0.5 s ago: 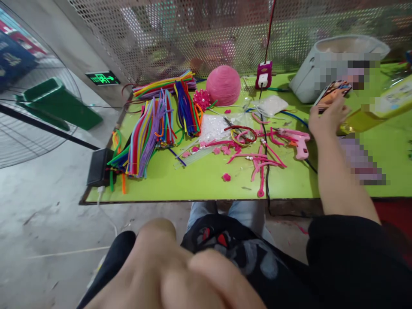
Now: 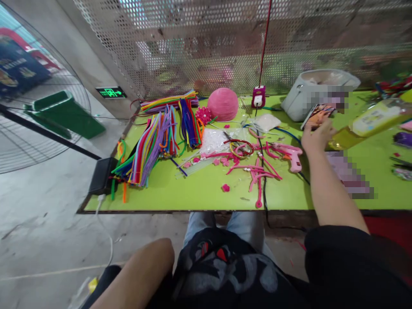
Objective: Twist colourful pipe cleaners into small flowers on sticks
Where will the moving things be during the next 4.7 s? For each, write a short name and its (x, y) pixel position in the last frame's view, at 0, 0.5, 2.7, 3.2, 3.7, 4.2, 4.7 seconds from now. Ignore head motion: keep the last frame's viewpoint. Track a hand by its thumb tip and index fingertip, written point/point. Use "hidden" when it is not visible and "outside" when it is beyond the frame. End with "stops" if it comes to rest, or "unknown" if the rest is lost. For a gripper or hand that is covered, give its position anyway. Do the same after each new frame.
right hand: (309, 127)/(319, 116) (258, 143)/(257, 143) (305, 111)/(315, 104) unknown

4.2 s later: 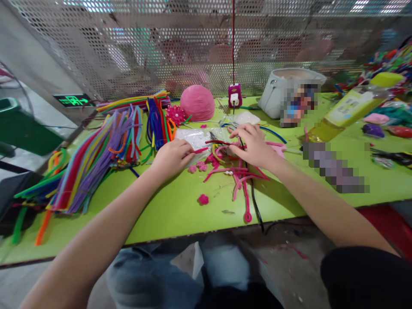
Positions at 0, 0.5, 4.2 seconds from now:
left hand: (194, 153)/(192, 156) (211, 163)/(211, 163) (136, 144)/(130, 146)
right hand: (230, 146)/(230, 140) (218, 162)/(213, 163) (211, 125)/(207, 126)

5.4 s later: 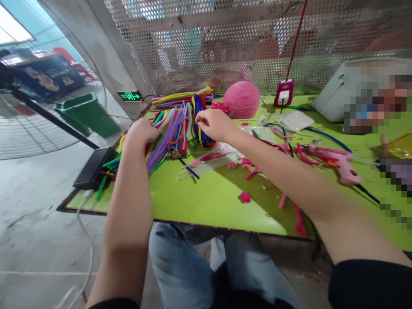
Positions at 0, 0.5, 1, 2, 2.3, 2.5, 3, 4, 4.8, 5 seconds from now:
purple pipe cleaner: hidden (171, 135) (267, 70) (237, 154) (241, 149) (241, 153) (243, 157) (253, 173) (255, 175) (254, 172)
translucent glue stick: hidden hidden hidden hidden hidden (211, 165) (211, 162) (259, 170) stops
right hand: (199, 123)/(195, 124) (194, 104)/(195, 111) (318, 48)/(319, 50) (263, 141)/(251, 120) unknown

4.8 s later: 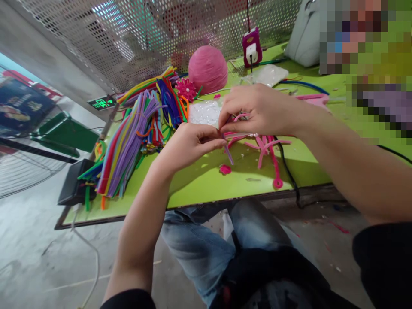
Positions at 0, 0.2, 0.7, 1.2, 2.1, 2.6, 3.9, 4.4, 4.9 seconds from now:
purple pipe cleaner: (226, 144) (224, 141) (226, 137) (212, 120) (213, 114) (214, 125) (218, 129) (224, 133) (221, 122)
translucent glue stick: (229, 136) (230, 135) (236, 136) (210, 111) (214, 110) (217, 124) (221, 129) (229, 132) (227, 120)
left hand: (225, 145)/(219, 151) (224, 144)/(218, 150) (226, 143)/(223, 145) (206, 119)/(205, 120) (212, 116)/(205, 122) (211, 130)/(203, 133) (210, 135)/(206, 138) (220, 140)/(216, 142) (226, 132)/(213, 132)
right hand: (218, 132)/(222, 133) (218, 129)/(222, 130) (222, 127)/(222, 128) (218, 124)/(218, 127) (218, 124)/(224, 122) unknown

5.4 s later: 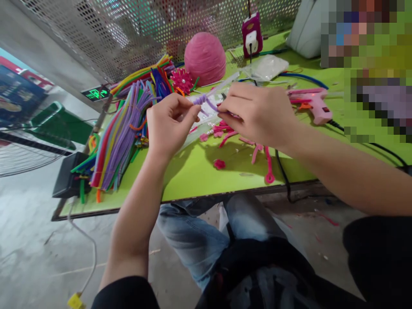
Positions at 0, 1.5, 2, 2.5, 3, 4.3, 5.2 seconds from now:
purple pipe cleaner: (203, 100) (207, 90) (206, 91) (208, 106) (209, 111) (207, 114) (209, 111)
translucent glue stick: (205, 97) (211, 84) (209, 83) (207, 103) (208, 109) (206, 109) (208, 105)
left hand: (204, 104)/(194, 114) (205, 100)/(197, 112) (207, 98)/(199, 113) (223, 114)/(203, 131) (201, 92)/(208, 120) (193, 94)/(206, 124) (205, 97)/(208, 122)
right hand: (218, 111)/(220, 118) (210, 104)/(217, 107) (206, 110)/(215, 114) (211, 117)/(220, 121) (213, 119)/(221, 125) (209, 124)/(223, 130) (215, 116)/(224, 124)

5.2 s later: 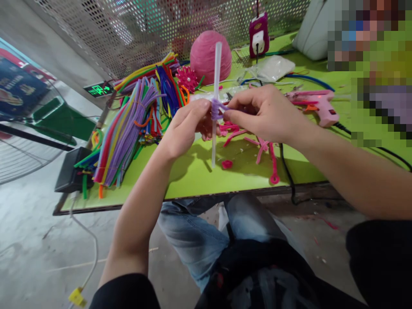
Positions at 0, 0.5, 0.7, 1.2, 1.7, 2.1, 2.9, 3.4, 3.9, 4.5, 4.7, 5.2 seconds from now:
purple pipe cleaner: (216, 109) (227, 99) (226, 98) (225, 99) (228, 102) (225, 95) (239, 102) (237, 104) (219, 98) (236, 108) (225, 102) (224, 117)
translucent glue stick: (216, 103) (229, 94) (230, 92) (229, 92) (235, 93) (231, 85) (245, 98) hidden hidden hidden hidden hidden
left hand: (213, 95)/(215, 121) (231, 111)/(216, 118) (228, 106)/(214, 114) (228, 102)/(213, 116) (229, 103)/(214, 122) (228, 96)/(215, 117) (227, 112)/(217, 107) (214, 108)/(214, 103) (212, 92)/(205, 96) (215, 94)/(207, 96) (219, 100)/(212, 100) (230, 117)/(226, 111)
right hand: (221, 114)/(230, 123) (210, 112)/(222, 112) (212, 113)/(221, 109) (213, 118)/(219, 113) (212, 120)/(218, 105) (207, 114)/(217, 102) (215, 115)/(225, 110) (224, 121)/(229, 92) unknown

